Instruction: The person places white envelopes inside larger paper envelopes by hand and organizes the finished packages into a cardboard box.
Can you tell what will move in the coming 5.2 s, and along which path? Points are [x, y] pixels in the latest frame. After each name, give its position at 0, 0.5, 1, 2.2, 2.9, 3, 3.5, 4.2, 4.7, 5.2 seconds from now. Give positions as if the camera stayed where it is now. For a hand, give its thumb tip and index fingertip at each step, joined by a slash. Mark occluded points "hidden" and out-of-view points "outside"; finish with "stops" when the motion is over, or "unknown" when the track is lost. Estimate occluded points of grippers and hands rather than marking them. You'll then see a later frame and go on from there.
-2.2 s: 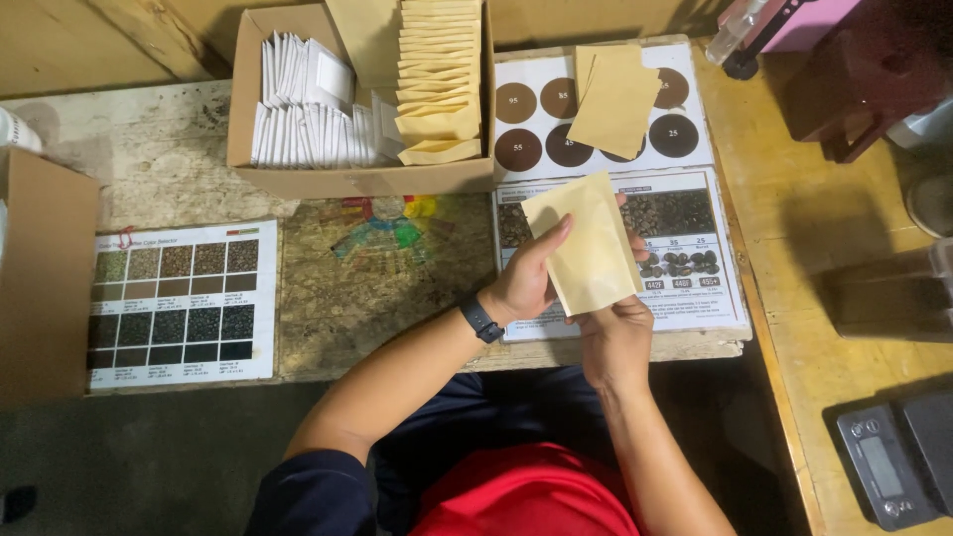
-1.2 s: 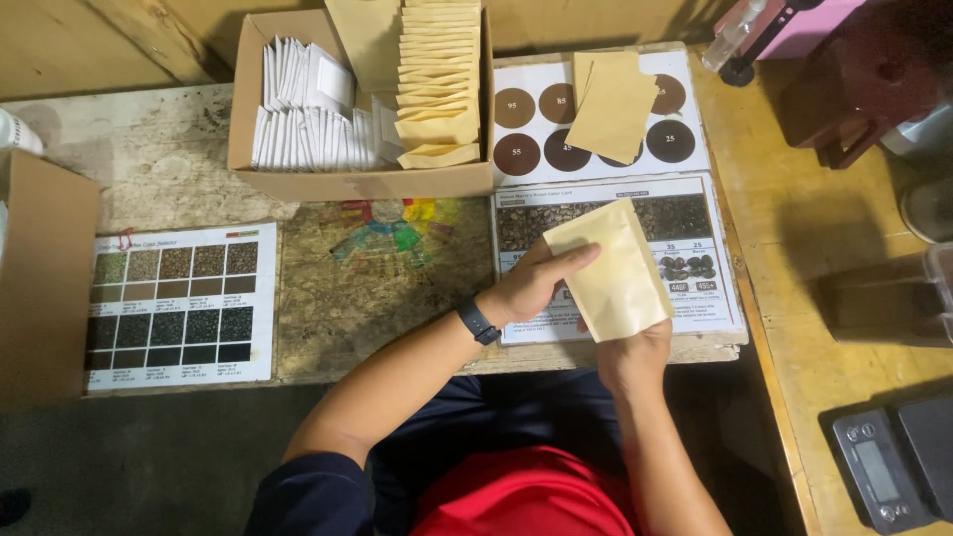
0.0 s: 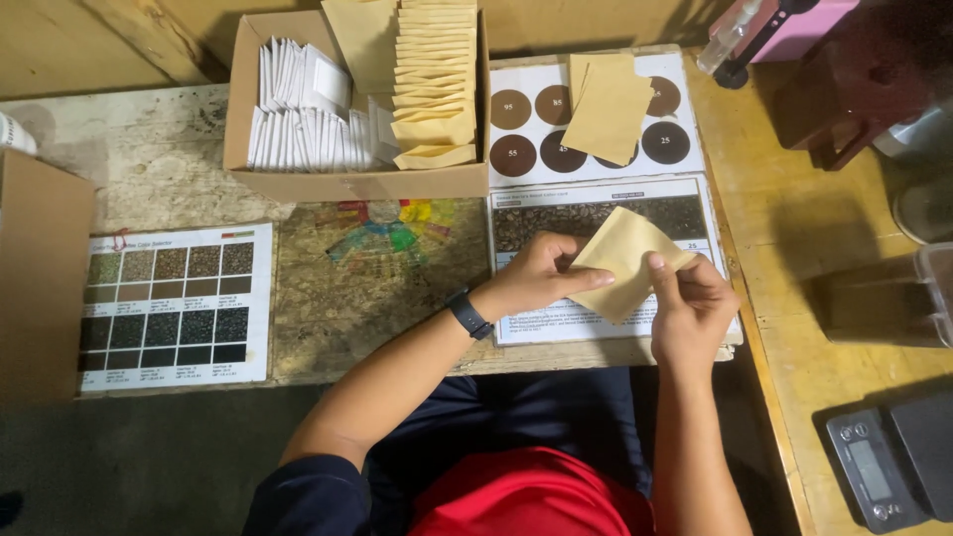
tan kraft paper envelope: [627, 265] [603, 268] [597, 256] [545, 227] [322, 25] [337, 36] [351, 46] stops
left hand: [614, 281]/[607, 283] [596, 248]/[580, 270] [585, 235]/[562, 263] [546, 225]/[511, 245] [333, 18]/outside [352, 46]/[341, 16] [342, 51]/[328, 13] [340, 84]/[322, 38] [331, 84]/[339, 100] [290, 73]/[297, 73]
right hand: [651, 256]/[653, 261] [637, 253]/[628, 264] [625, 241]/[612, 248] [605, 277]/[614, 275] [618, 308]/[622, 303] stops

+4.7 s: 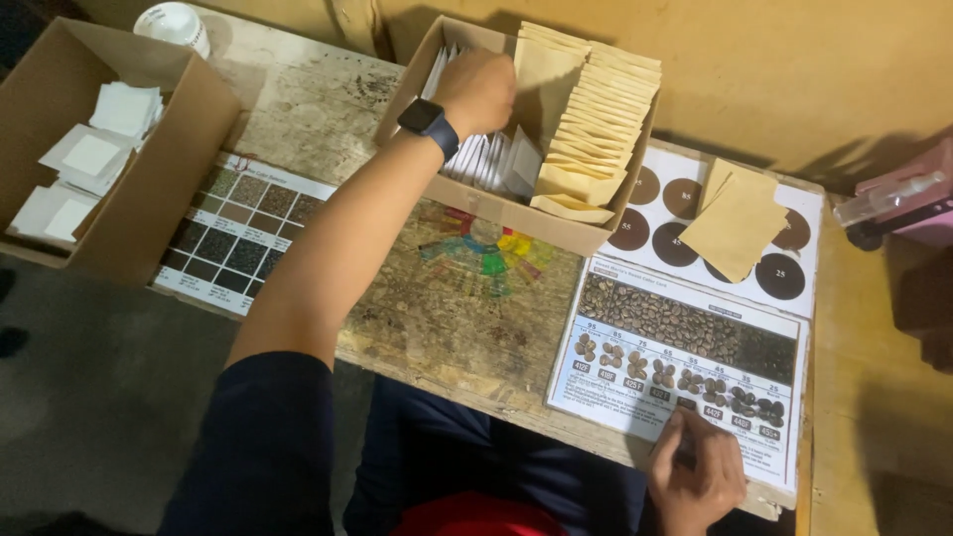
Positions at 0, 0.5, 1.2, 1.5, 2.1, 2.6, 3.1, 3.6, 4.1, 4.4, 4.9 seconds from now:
small white envelope: [489, 94] [489, 94] [489, 94] [493, 91] [502, 84] [512, 65] [709, 328] [688, 311] [687, 314] [687, 315] [689, 327]
left hand: [492, 101]/[493, 118] [459, 78]/[465, 80] [467, 96]/[478, 95] [470, 90]/[477, 91] [489, 94]/[495, 105] [488, 60]/[482, 24] [689, 314]/[675, 290] [693, 311]/[698, 284] [685, 297]/[690, 283] [677, 285]/[682, 275] [681, 315]/[687, 301]
right hand: [685, 421]/[686, 419] [684, 421]/[688, 419] [685, 423]/[686, 422] [685, 423]/[688, 422] [688, 426]/[693, 422] [685, 419]/[688, 418] [705, 355]/[711, 347] [705, 316]/[707, 304] [678, 316]/[677, 313] [689, 312]/[686, 308] [687, 319]/[687, 317]

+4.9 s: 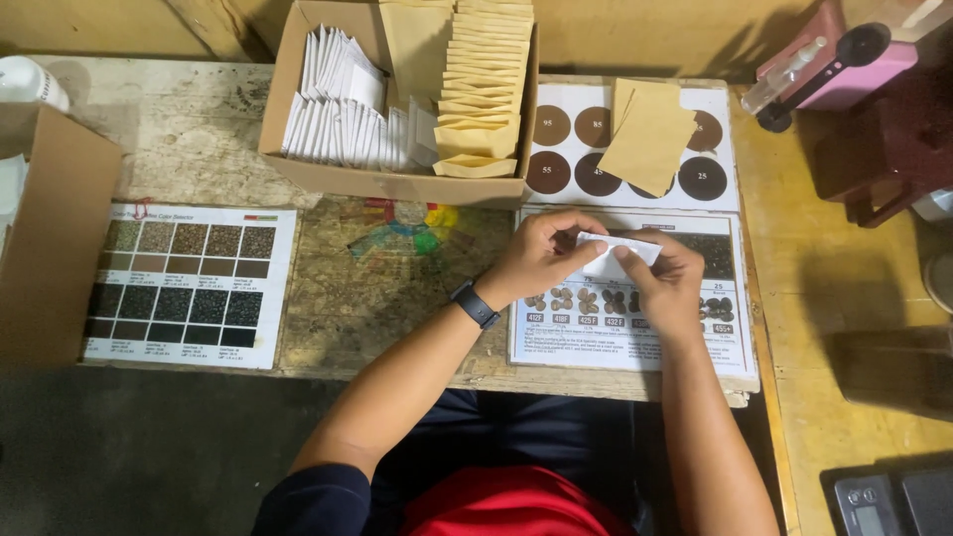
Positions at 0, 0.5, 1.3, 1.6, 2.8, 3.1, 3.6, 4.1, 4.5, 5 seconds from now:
small white envelope: [615, 256] [622, 260] [608, 265] [616, 253] [620, 246] [603, 258] [623, 238] [610, 233] [610, 223] [623, 222]
left hand: [604, 247]/[607, 232] [602, 248]/[606, 240] [604, 243]/[603, 240] [600, 241]/[600, 238] [593, 232]/[597, 231] [594, 229]/[595, 231] [602, 232]/[595, 226] [595, 236]/[596, 228] [594, 224]/[595, 224] [589, 230]/[588, 219]
right hand: [616, 248]/[616, 246] [605, 250]/[612, 244] [599, 260]/[599, 256] [615, 249]/[612, 247] [622, 239]/[616, 240] [604, 256]/[601, 252] [639, 231]/[639, 229] [621, 235]/[620, 226] [626, 235]/[621, 232] [625, 238]/[620, 238]

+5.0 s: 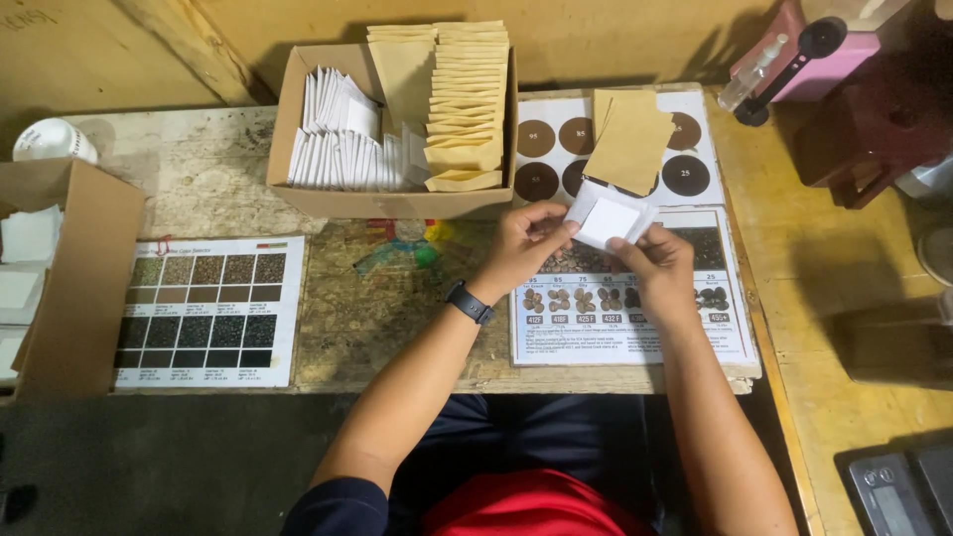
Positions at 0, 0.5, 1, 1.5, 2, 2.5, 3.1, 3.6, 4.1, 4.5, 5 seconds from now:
small white envelope: [609, 219] [593, 251] [615, 223] [610, 243] [601, 252] [592, 255] [584, 255] [589, 258] [588, 259] [596, 250] [612, 246]
left hand: [576, 228]/[574, 219] [583, 231]/[579, 228] [582, 246]/[576, 252] [583, 239]/[582, 239] [577, 237]/[581, 237] [569, 230]/[573, 227] [578, 236]/[580, 231] [584, 241]/[586, 236] [581, 239]/[581, 237] [578, 237]/[581, 232] [587, 251]/[582, 257]
right hand: [612, 233]/[607, 234] [588, 263]/[595, 279] [622, 224]/[609, 233] [593, 250]/[599, 268] [599, 246]/[599, 258] [588, 261]/[592, 243] [587, 255]/[583, 235] [595, 249]/[589, 250] [586, 253]/[585, 247] [591, 246]/[591, 248] [597, 243]/[599, 249]

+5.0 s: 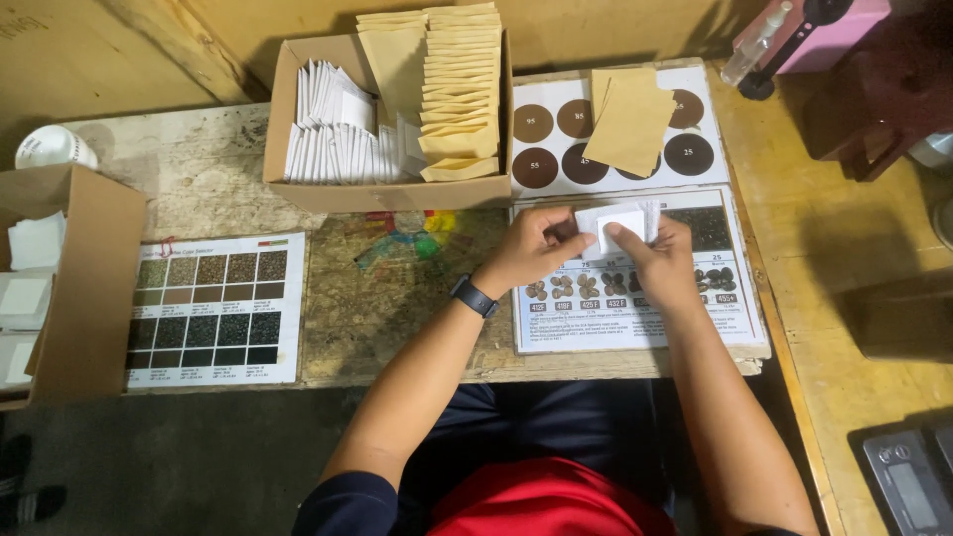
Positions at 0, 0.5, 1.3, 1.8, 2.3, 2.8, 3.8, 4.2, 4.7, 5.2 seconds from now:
small white envelope: [615, 231] [611, 218] [589, 252] [588, 236] [579, 238] [573, 238] [575, 244] [570, 243] [592, 227] [588, 217]
left hand: [589, 237]/[585, 244] [597, 249]/[585, 256] [600, 229]/[592, 240] [586, 222]/[588, 213] [592, 222]/[594, 218] [595, 231]/[599, 223] [591, 235]/[596, 232] [585, 233]/[588, 229] [596, 229]/[588, 236] [601, 230]/[585, 227]
right hand: [600, 228]/[602, 234] [618, 212]/[613, 235] [611, 224]/[599, 260] [613, 225]/[611, 223] [610, 229]/[604, 227] [609, 226]/[603, 223] [606, 230]/[601, 235] [601, 234]/[599, 234] [617, 223]/[616, 221] [597, 232]/[600, 227]

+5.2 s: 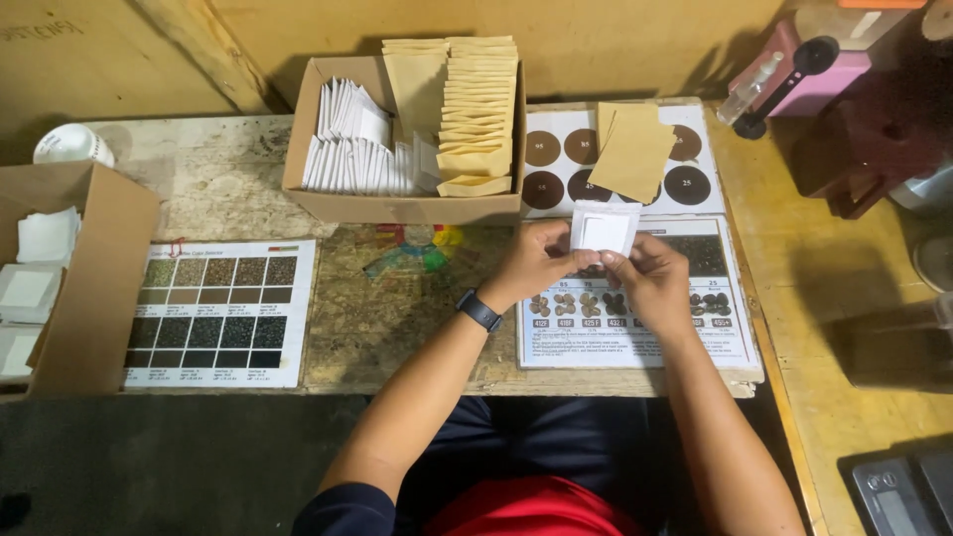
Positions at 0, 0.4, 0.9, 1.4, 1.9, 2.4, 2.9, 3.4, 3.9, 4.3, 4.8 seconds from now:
small white envelope: [605, 232] [594, 231] [581, 274] [573, 271] [580, 260] [580, 260] [580, 260] hidden hidden hidden hidden
tan kraft paper envelope: [631, 158] [631, 158] [631, 158] [634, 153] [619, 169] [566, 270] [580, 275] [591, 274] [600, 280] stops
left hand: [607, 249]/[592, 246] [605, 260]/[599, 239] [580, 265]/[584, 253] [586, 252]/[584, 244] [593, 247]/[591, 202] [594, 269]/[585, 223] [598, 289]/[599, 225] [592, 293]/[612, 218] [590, 288]/[615, 235] [583, 288]/[615, 234] [579, 261]/[613, 232]
right hand: [601, 252]/[605, 247] [628, 242]/[614, 248] [623, 285]/[645, 296] [632, 193]/[646, 196] [644, 180]/[635, 185] [576, 289]/[575, 282] [595, 284]/[595, 285] [604, 286]/[596, 277] [618, 297]/[605, 308] [601, 285]/[604, 289] [606, 286]/[600, 278]

